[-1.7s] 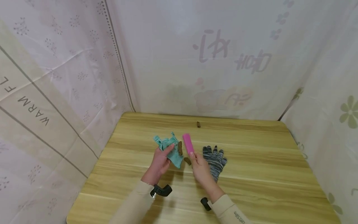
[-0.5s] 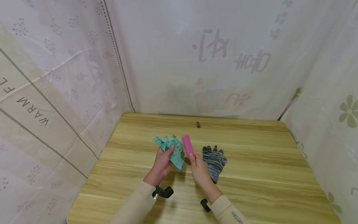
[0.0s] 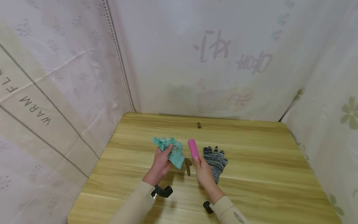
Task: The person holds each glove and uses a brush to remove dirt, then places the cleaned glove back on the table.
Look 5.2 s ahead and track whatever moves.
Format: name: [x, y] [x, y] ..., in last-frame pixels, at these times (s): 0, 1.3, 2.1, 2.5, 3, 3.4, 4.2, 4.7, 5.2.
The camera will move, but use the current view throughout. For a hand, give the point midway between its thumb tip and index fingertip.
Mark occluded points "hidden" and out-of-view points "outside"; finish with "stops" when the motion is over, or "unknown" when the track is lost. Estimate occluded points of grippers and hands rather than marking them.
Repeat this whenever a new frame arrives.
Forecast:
teal knit glove: [172, 151] [173, 154] [178, 156] [180, 155] [180, 156] [183, 159] [187, 162] [189, 161] [186, 158]
pink scrub brush: [194, 150] [192, 150] [185, 151] [182, 152] [184, 150] [186, 146] [189, 145] [192, 144] [196, 144]
left hand: [178, 143] [175, 144] [182, 148] [183, 148] [186, 149] [191, 153] [190, 157] [190, 158] [185, 157]
right hand: [201, 157] [199, 161] [192, 164] [188, 164] [191, 163] [192, 159] [195, 156] [197, 156] [200, 157]

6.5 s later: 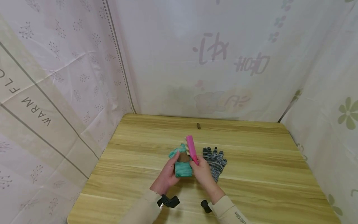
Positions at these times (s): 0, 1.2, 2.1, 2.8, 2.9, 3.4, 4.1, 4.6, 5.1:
teal knit glove: [182, 162] [183, 161] [179, 159] [180, 159] [180, 160] [180, 161] [179, 162] [177, 160] [175, 158]
pink scrub brush: [191, 149] [194, 147] [188, 149] [190, 149] [190, 149] [180, 148] [180, 150] [182, 151] [184, 152]
left hand: [188, 150] [183, 149] [183, 150] [185, 151] [185, 151] [186, 152] [184, 150] [180, 149] [178, 148]
right hand: [197, 160] [199, 159] [195, 160] [196, 160] [196, 159] [189, 157] [189, 159] [191, 159] [193, 160]

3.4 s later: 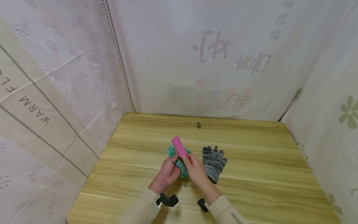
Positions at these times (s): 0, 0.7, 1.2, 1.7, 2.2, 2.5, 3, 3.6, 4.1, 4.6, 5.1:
teal knit glove: [180, 161] [179, 161] [177, 159] [175, 158] [174, 156] [174, 156] [174, 157] [178, 161] [177, 160] [173, 156] [173, 156]
left hand: [186, 151] [183, 150] [180, 148] [178, 147] [177, 146] [176, 146] [178, 148] [185, 149] [182, 148] [177, 147] [177, 147]
right hand: [189, 157] [189, 158] [191, 159] [193, 160] [195, 160] [196, 159] [195, 157] [188, 156] [189, 159] [190, 161] [191, 162]

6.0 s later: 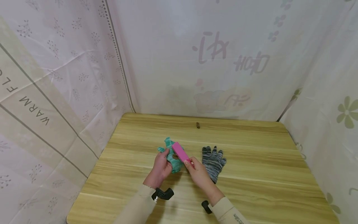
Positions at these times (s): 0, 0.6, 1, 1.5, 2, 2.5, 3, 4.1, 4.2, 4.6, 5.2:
right hand: [191, 162] [190, 158] [186, 156] [186, 158] [188, 161] [190, 162] [191, 163] [189, 157] [188, 157] [188, 158] [189, 161]

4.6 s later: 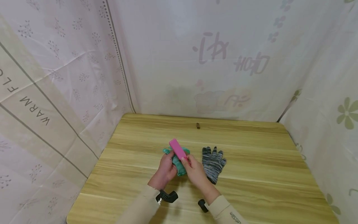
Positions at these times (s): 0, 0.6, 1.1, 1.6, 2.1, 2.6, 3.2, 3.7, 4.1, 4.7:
pink scrub brush: [178, 151] [180, 152] [181, 154] [181, 151] [178, 152] [181, 153] [183, 153] [185, 154] stops
right hand: [188, 159] [189, 161] [190, 163] [190, 160] [188, 160] [191, 161] [194, 162] stops

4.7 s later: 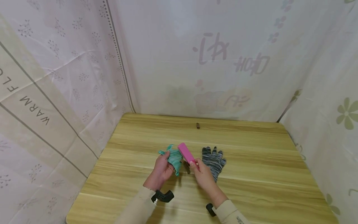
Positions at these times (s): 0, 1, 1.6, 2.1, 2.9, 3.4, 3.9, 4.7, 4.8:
round brown dirt patch: hidden hidden hidden hidden hidden hidden [181, 154] [185, 159] [186, 160]

